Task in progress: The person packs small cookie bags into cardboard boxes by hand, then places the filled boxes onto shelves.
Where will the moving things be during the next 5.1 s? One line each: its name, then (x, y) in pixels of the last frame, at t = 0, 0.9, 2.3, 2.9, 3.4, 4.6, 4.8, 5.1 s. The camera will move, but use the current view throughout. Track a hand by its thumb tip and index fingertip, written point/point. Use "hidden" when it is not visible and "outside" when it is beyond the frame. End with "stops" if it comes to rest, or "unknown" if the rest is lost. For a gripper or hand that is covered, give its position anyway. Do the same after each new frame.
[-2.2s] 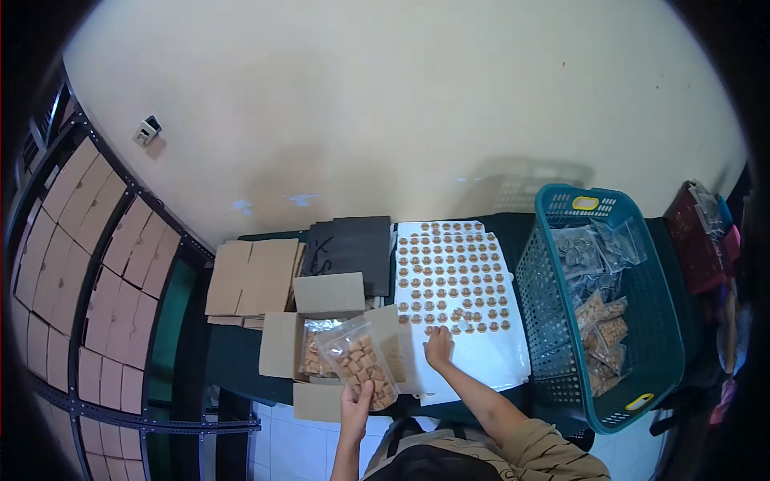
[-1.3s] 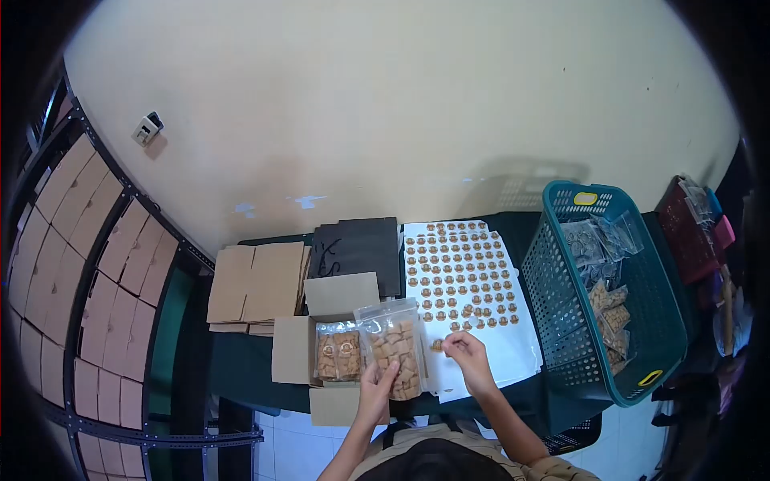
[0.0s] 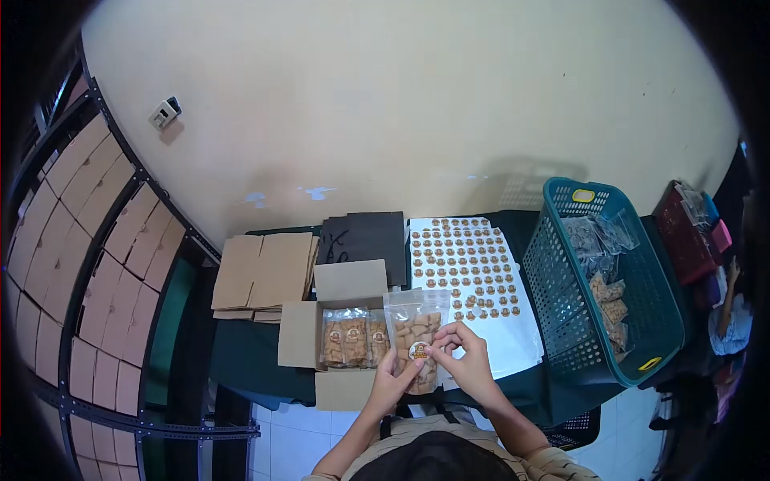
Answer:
clear zip bag of cookies: (417, 340) (417, 344) (419, 346) (417, 350) (421, 350) (416, 353) (408, 352) (408, 360)
left hand: (422, 361)/(416, 344) (413, 357)/(415, 352) (415, 358)/(414, 346) (413, 358)/(411, 344) (417, 361)/(417, 349) (386, 332)/(389, 335) (382, 334)/(384, 334) (409, 350)/(409, 347)
right hand: (429, 350)/(437, 340) (426, 355)/(429, 345) (424, 358)/(424, 346) (423, 362)/(424, 353) (422, 360)/(427, 347) (420, 361)/(424, 349) (425, 356)/(428, 342) (417, 357)/(423, 348)

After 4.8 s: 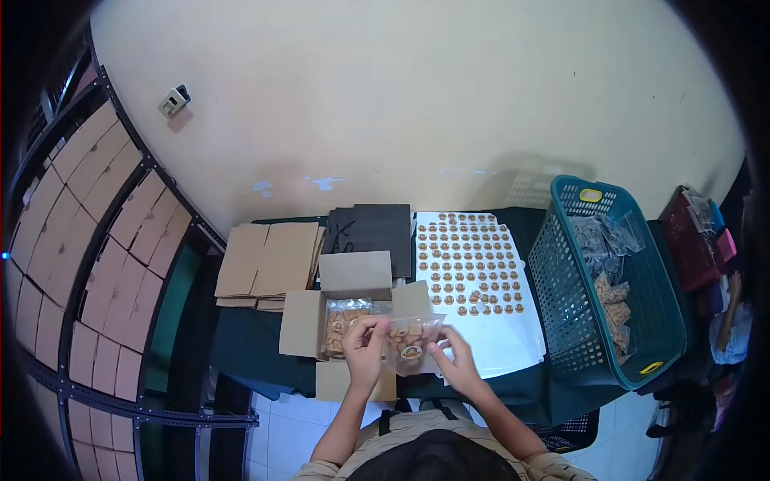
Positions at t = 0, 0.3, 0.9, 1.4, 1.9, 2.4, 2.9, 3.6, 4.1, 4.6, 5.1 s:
clear zip bag of cookies: (410, 343) (410, 351) (386, 340) (413, 333) (411, 341) (363, 319) (375, 351) (377, 324) (383, 325) stops
round logo sticker: (411, 352) hidden hidden hidden hidden hidden (383, 352) (374, 325) (382, 324) stops
left hand: (385, 323)/(387, 324) (411, 341)/(411, 338) (373, 318)/(372, 319) (424, 340)/(420, 321) (405, 329)/(407, 326) (331, 296)/(339, 300) (358, 296)/(368, 306) (357, 344)/(355, 332) (363, 351)/(358, 334) (313, 368)/(305, 358) (309, 347)/(310, 338)
right hand: (428, 347)/(430, 334) (419, 348)/(425, 339) (417, 348)/(421, 345) (420, 331)/(427, 329) (417, 338)/(427, 329) (430, 336)/(438, 335) (389, 370)/(382, 343) (369, 339)/(383, 320) (370, 348)/(371, 331) (422, 343)/(436, 317) (433, 336)/(440, 320)

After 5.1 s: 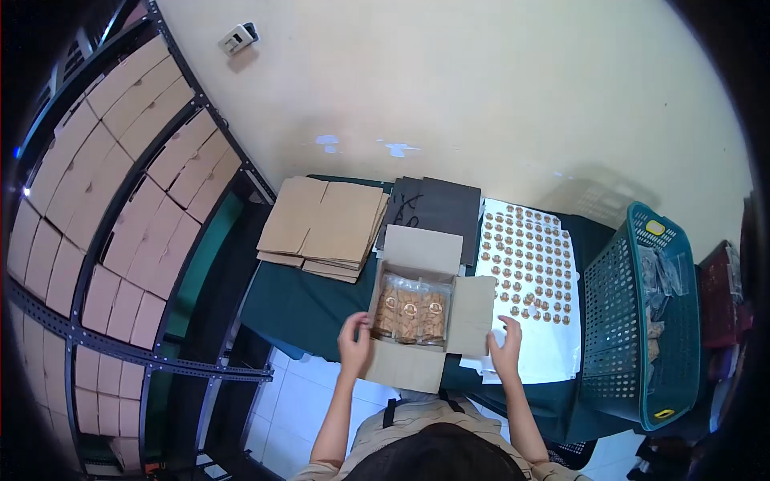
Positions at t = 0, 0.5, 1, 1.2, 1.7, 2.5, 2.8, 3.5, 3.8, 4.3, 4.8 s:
left hand: (362, 326)/(365, 316) (372, 307)/(386, 312) (391, 288)/(371, 263) (399, 263)/(378, 241) (392, 275)/(376, 249) (381, 269)/(382, 263) (385, 294)/(386, 283) (414, 286)/(383, 260) (412, 279)/(380, 255) (393, 283)/(387, 263) (392, 283)/(390, 264)
right hand: (492, 335)/(502, 321) (435, 353)/(442, 339) (439, 332)/(473, 307) (444, 325)/(487, 303) (458, 314)/(484, 294) (431, 316)/(435, 306) (430, 307)/(436, 297) (388, 258)/(376, 251) (398, 261)/(378, 255) (409, 259)/(389, 260) (410, 263)/(389, 261)

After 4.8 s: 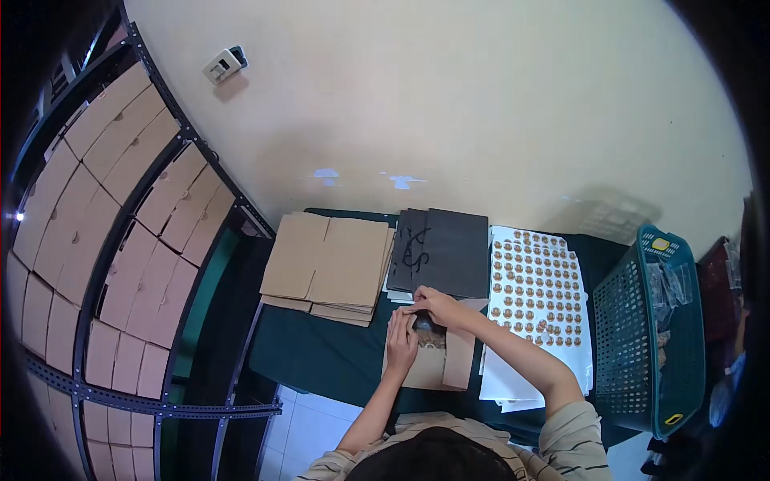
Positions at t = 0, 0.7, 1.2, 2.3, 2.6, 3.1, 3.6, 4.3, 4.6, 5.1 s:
left hand: (411, 331)/(408, 313) (363, 321)/(360, 314) (443, 326)/(405, 306) (411, 321)/(407, 307) (416, 322)/(408, 306) (418, 328)/(413, 309) (413, 325)/(408, 308) (420, 322)/(410, 307) (422, 336)/(423, 313) (417, 322)/(418, 305)
right hand: (428, 310)/(407, 310) (424, 316)/(416, 311) (422, 309)/(420, 301) (427, 333)/(420, 323) (429, 335)/(423, 321) (438, 354)/(453, 333) (432, 342)/(420, 329) (449, 325)/(444, 311) (452, 338)/(472, 311) (441, 342)/(451, 318)

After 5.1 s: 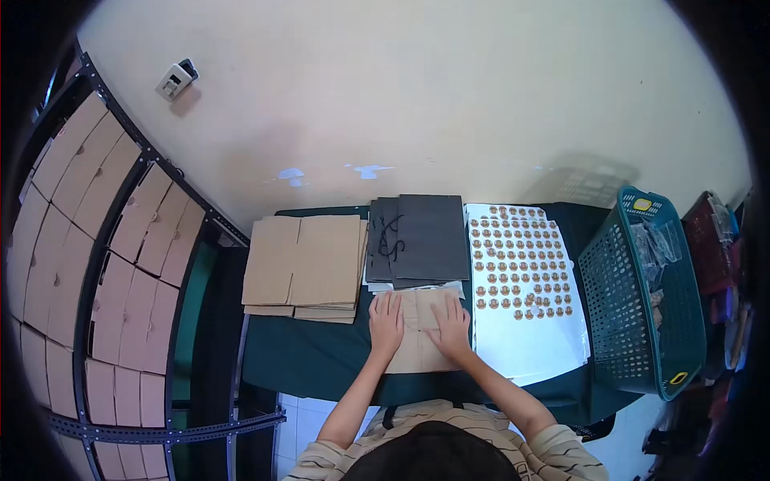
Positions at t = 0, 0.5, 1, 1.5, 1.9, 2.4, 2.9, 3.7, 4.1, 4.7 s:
round logo sticker: (519, 315) (519, 315) (519, 315) (519, 313) (517, 315) (419, 312) (416, 321) stops
left hand: (400, 312)/(398, 295) (400, 309)/(397, 296) (435, 373)/(429, 331) (434, 367)/(416, 324) (429, 351)/(407, 318) (429, 352)/(407, 318) (425, 346)/(399, 306) (425, 346)/(401, 307) (425, 345)/(411, 323) (414, 331)/(408, 319)
right hand: (428, 330)/(435, 304) (424, 355)/(430, 329) (441, 332)/(434, 323) (516, 317)/(520, 311) (522, 313)/(522, 315) (424, 313)/(425, 311) (424, 320)/(424, 311) (420, 321)/(423, 318) stops

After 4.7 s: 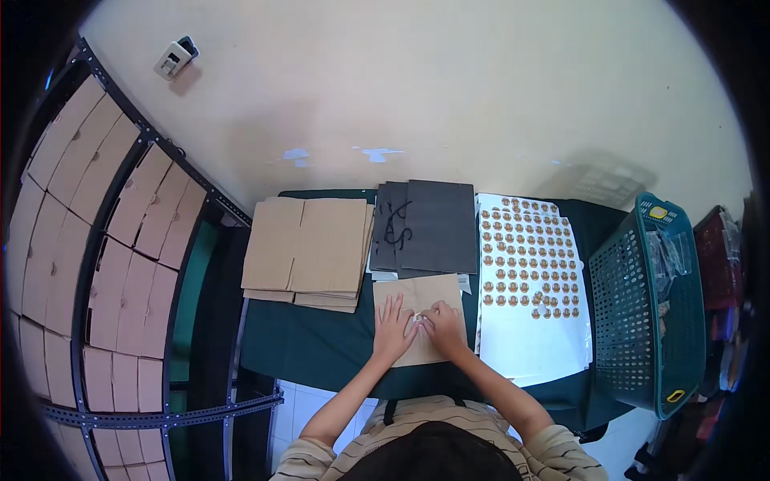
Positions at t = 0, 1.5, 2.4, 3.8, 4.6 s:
small cardboard box: (419, 321) (419, 321) (419, 321) outside outside
round logo sticker: (417, 319) (418, 320) (417, 321) outside outside
left hand: (418, 326)/(412, 313) (415, 324)/(413, 315) (393, 326)/(372, 310) outside outside
right hand: (424, 321)/(425, 317) (423, 320)/(429, 311) (450, 321)/(456, 310) outside/(262, 474) outside

